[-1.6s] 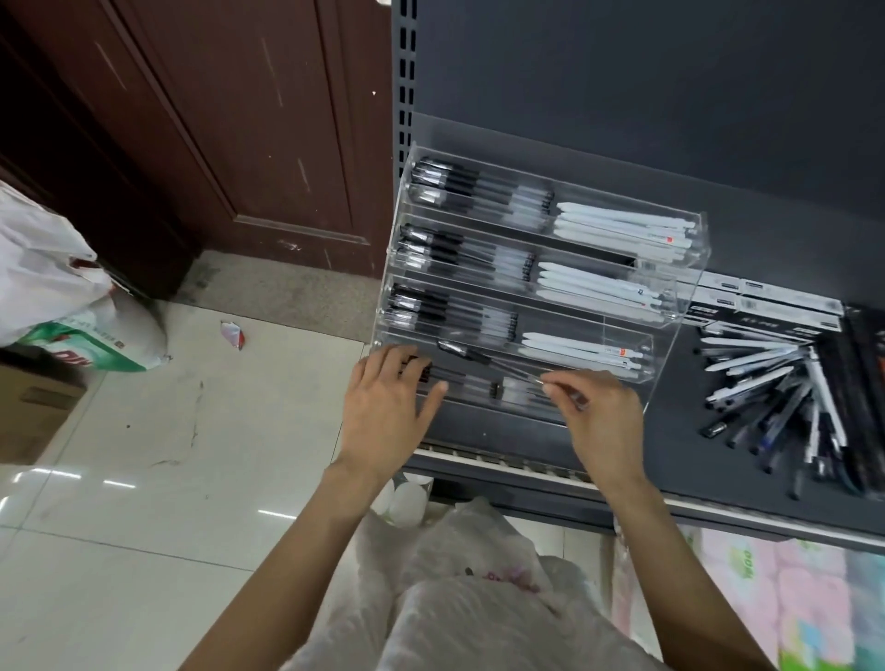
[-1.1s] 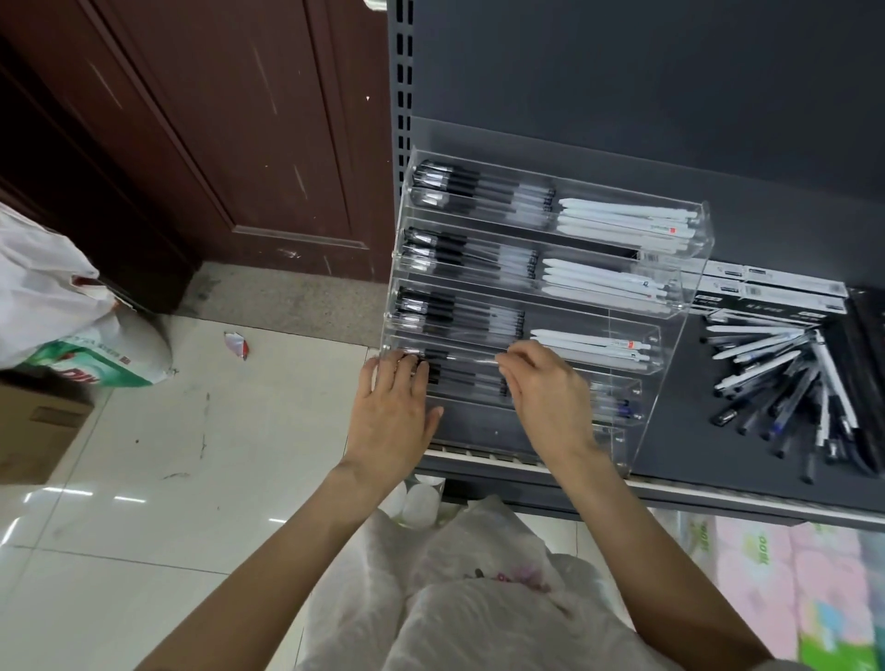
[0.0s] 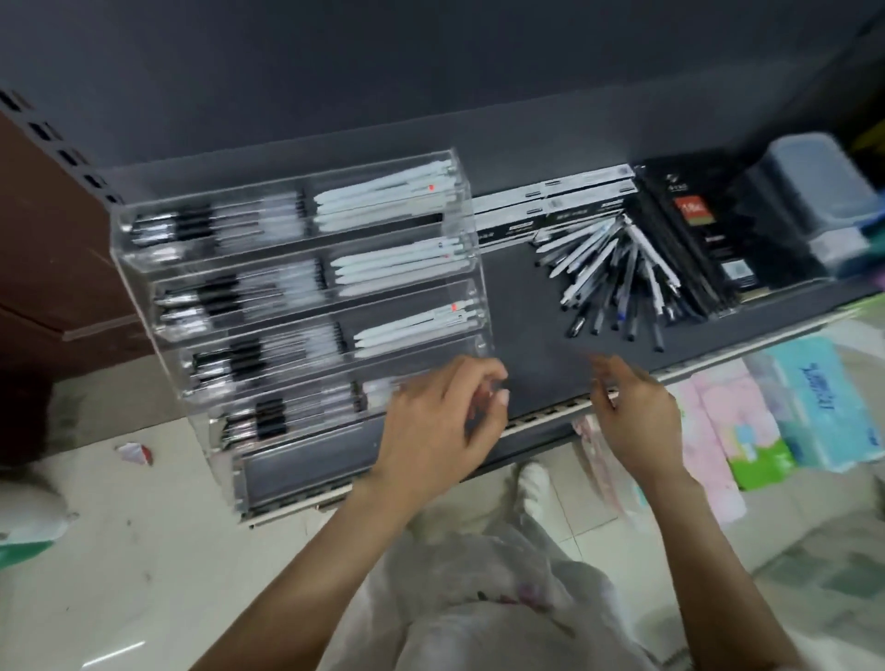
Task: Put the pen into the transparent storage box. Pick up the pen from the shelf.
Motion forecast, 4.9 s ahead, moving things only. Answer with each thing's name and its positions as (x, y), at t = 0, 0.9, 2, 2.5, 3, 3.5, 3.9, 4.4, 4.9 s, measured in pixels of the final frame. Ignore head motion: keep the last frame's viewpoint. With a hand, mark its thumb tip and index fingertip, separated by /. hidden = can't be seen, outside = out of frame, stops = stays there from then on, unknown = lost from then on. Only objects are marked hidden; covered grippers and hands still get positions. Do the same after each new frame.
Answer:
bunch of pens: hidden hidden (665, 264) (665, 268) (660, 255) (656, 249) (732, 128) (625, 244) (612, 279)
white pen with blue label: hidden hidden (648, 253) (646, 260) (629, 259) (617, 258) (591, 273) (592, 231) (575, 251)
white pen: hidden hidden (655, 256) (653, 262) (637, 261) (627, 258) (600, 274) (600, 229) (586, 251)
translucent gel pen: hidden hidden (677, 273) (675, 275) (662, 279) (654, 279) (626, 284) (624, 224) (623, 241)
left hand: (498, 383)/(498, 372) (573, 260)/(555, 237) (679, 277)/(685, 277) (674, 286)/(686, 284) (667, 289)/(663, 289) (654, 289)/(656, 298) (630, 296)/(641, 293) (618, 236)/(644, 240) (616, 261)/(648, 260)
right hand: (600, 384)/(594, 359) (602, 303)/(594, 260) (664, 230)/(650, 224) (669, 232)/(655, 217) (666, 217)/(666, 207) (665, 210)/(664, 210) (775, 91)/(776, 87) (656, 283)/(649, 271) (681, 238)/(668, 213)

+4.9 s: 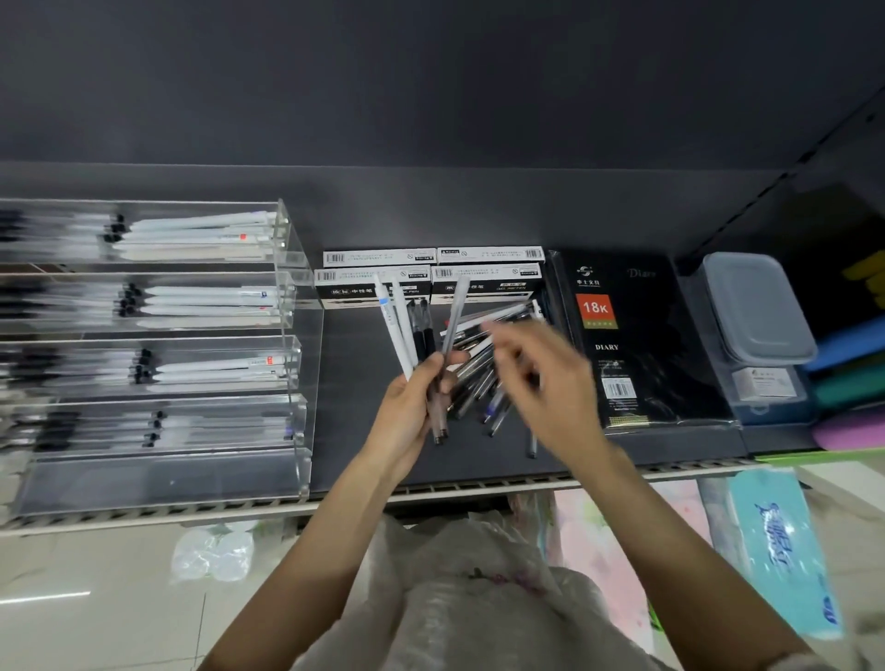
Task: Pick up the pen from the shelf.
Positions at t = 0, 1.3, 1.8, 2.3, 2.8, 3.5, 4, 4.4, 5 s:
bunch of pens: (430, 371) (484, 431) (448, 368) (366, 401) (165, 493) (8, 473) (19, 452) (60, 432) (55, 436)
white pen with blue label: (393, 332) (472, 387) (502, 334) (408, 382) (185, 457) (213, 352) (212, 356) (154, 359) hidden
white pen: (407, 335) (463, 397) (489, 336) (393, 384) (189, 459) (42, 450) (56, 427) (119, 385) (220, 348)
translucent gel pen: (451, 332) (501, 414) (459, 359) (378, 388) (150, 482) outside outside (33, 421) (28, 428)
left hand: (441, 352)/(473, 359) (494, 422)/(519, 425) (456, 353)/(475, 340) (393, 393)/(401, 364) (199, 455)/(215, 462) (22, 451)/(63, 440) (36, 423)/(81, 415) (74, 406)/(112, 391) (70, 412)/(106, 403)
right hand: (494, 346)/(483, 316) (470, 371)/(457, 360) (520, 350)/(530, 336) (432, 396)/(430, 392) (226, 455)/(219, 458) (251, 350)/(248, 350) (264, 372)/(244, 374) (164, 408)/(160, 389) (273, 355)/(256, 354)

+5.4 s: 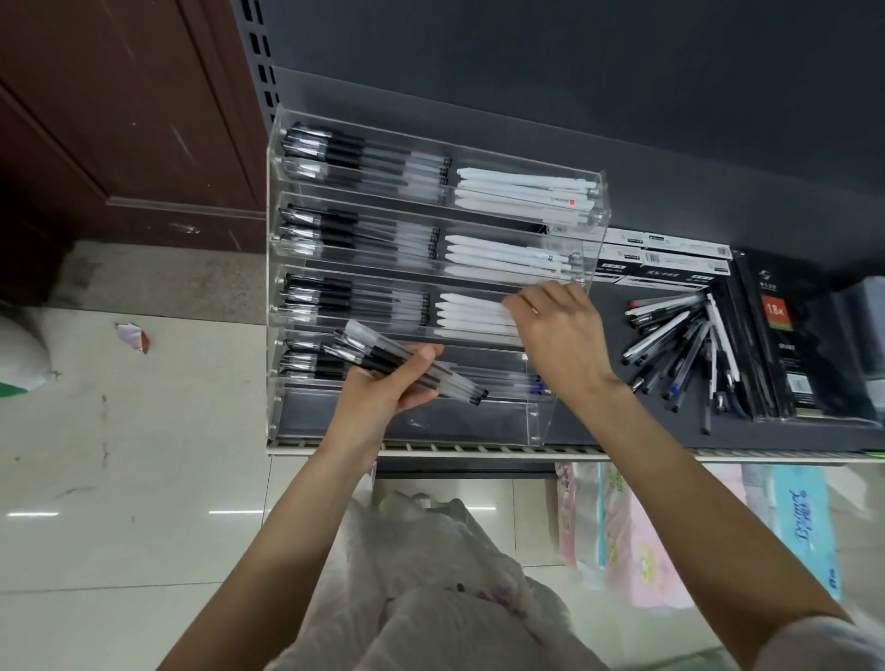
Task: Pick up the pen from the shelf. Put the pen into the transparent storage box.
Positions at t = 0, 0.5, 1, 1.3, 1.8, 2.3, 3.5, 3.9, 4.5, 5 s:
bunch of pens: (401, 369) (403, 371) (388, 386) (351, 427) (361, 438) (351, 432) (352, 375) (351, 365) (355, 365) hidden
translucent gel pen: (416, 360) (417, 362) (407, 379) (435, 376) (487, 362) (489, 377) hidden hidden hidden hidden
left hand: (428, 349)/(439, 346) (429, 351)/(438, 347) (423, 369)/(432, 357) (378, 407)/(392, 394) (385, 414)/(399, 405) (377, 413)/(391, 397) (360, 376)/(364, 371) (326, 406)/(320, 364) (331, 401)/(315, 353) (384, 393)/(382, 390)
right hand: (548, 320)/(519, 317) (537, 327)/(511, 313) (449, 402)/(448, 393) (484, 402)/(480, 396) (548, 369)/(538, 366) (416, 430)/(409, 407) (421, 391)/(411, 381) (401, 368)/(395, 358) (402, 387)/(388, 365) (450, 391)/(432, 365)

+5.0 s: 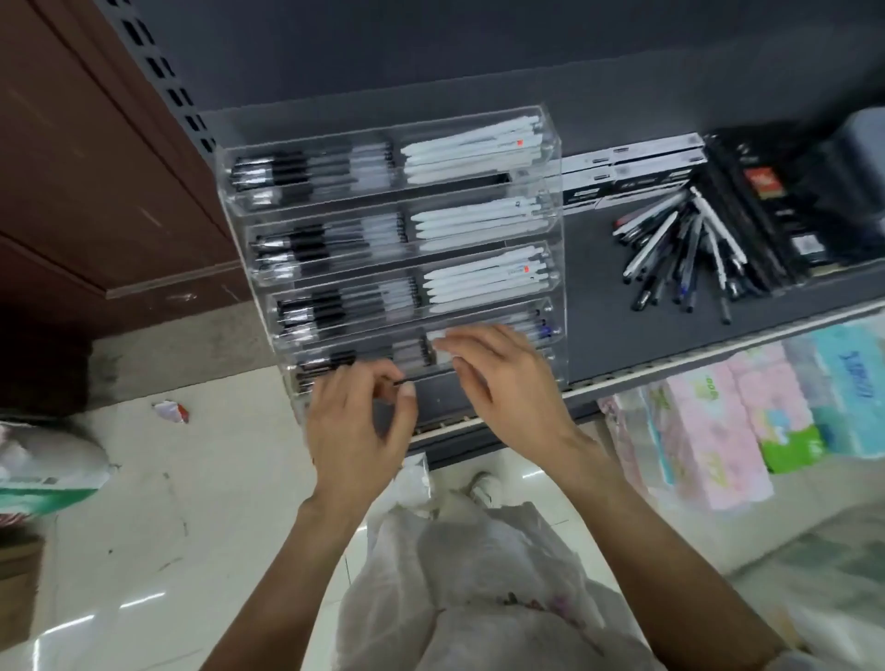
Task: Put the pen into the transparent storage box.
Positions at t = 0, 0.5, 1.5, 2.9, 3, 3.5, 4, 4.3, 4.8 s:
bunch of mostly black pens: hidden hidden (708, 233) (752, 246) (768, 243) (767, 244) (782, 227) (788, 236) (772, 248)
white pen: hidden hidden (715, 226) (758, 232) (773, 226) (764, 225) (780, 210) (791, 228) (781, 236)
left hand: (404, 376)/(401, 374) (680, 336)/(684, 318) (728, 267)/(692, 235) (765, 256)/(767, 261) (782, 258)/(780, 260) (785, 247)/(791, 248) (793, 246)/(796, 254) (790, 266)/(794, 271) (773, 271)/(769, 284)
right hand: (466, 358)/(442, 339) (760, 374)/(741, 349) (730, 323)/(702, 306) (794, 212)/(802, 185) (805, 207)/(809, 173) (783, 225)/(776, 192) (796, 192)/(779, 154) (801, 194)/(768, 170) (829, 177)/(818, 169)

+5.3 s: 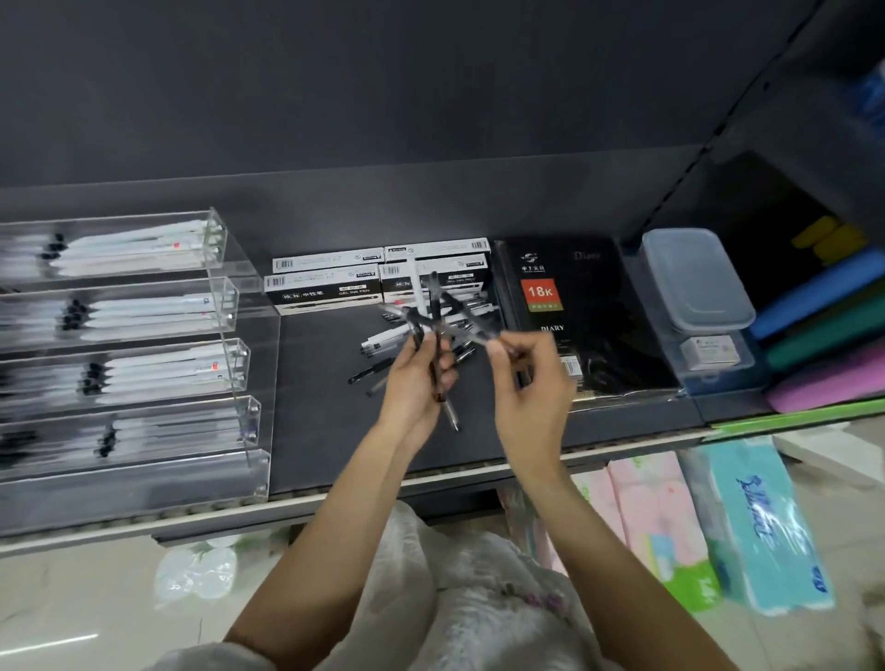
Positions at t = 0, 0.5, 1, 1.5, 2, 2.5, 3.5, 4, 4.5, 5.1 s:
bunch of mostly black pens: (431, 346) (428, 341) (435, 375) (401, 380) (222, 504) outside outside outside outside outside
white pen: (418, 297) (419, 293) (455, 332) (426, 370) (245, 465) (12, 462) (183, 354) (127, 362) stops
left hand: (433, 337)/(440, 335) (448, 314)/(455, 326) (460, 361)/(484, 354) (423, 360)/(443, 346) (240, 468)/(256, 437) (8, 469)/(42, 431) outside outside outside outside
right hand: (496, 343)/(500, 344) (451, 396)/(454, 392) (453, 309)/(450, 297) (423, 348)/(426, 328) (309, 477)/(301, 492) (59, 493)/(54, 477) (238, 377)/(207, 365) outside (61, 445)/(64, 441) outside

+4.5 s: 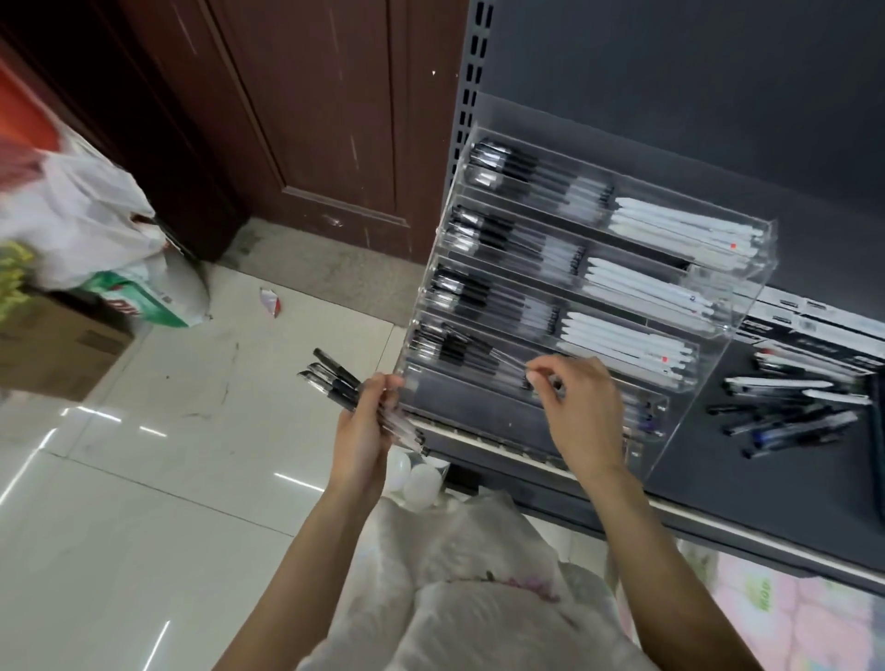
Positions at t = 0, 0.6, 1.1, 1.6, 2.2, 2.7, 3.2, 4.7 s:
bunch of mostly black pens: (362, 403) (397, 390) (397, 399) (394, 406) (406, 421) (379, 446) (423, 416) (542, 429)
black-capped gel pen: hidden (397, 377) (483, 357) (474, 347) (477, 350) hidden hidden hidden
black-capped gel pen: hidden hidden hidden (394, 403) (409, 419) (462, 425) hidden (539, 436)
left hand: (382, 372)/(414, 381) (421, 362)/(443, 368) (421, 371)/(445, 373) (418, 381)/(438, 382) (446, 396)/(441, 402) (405, 424)/(403, 431) (447, 395)/(453, 406) (743, 464)/(761, 458)
right hand: (528, 373)/(528, 370) (456, 385)/(454, 375) (540, 377)/(533, 368) (507, 370)/(497, 347) (461, 437)/(460, 431) (502, 434)/(494, 424) (479, 438)/(468, 425) (756, 510)/(748, 481)

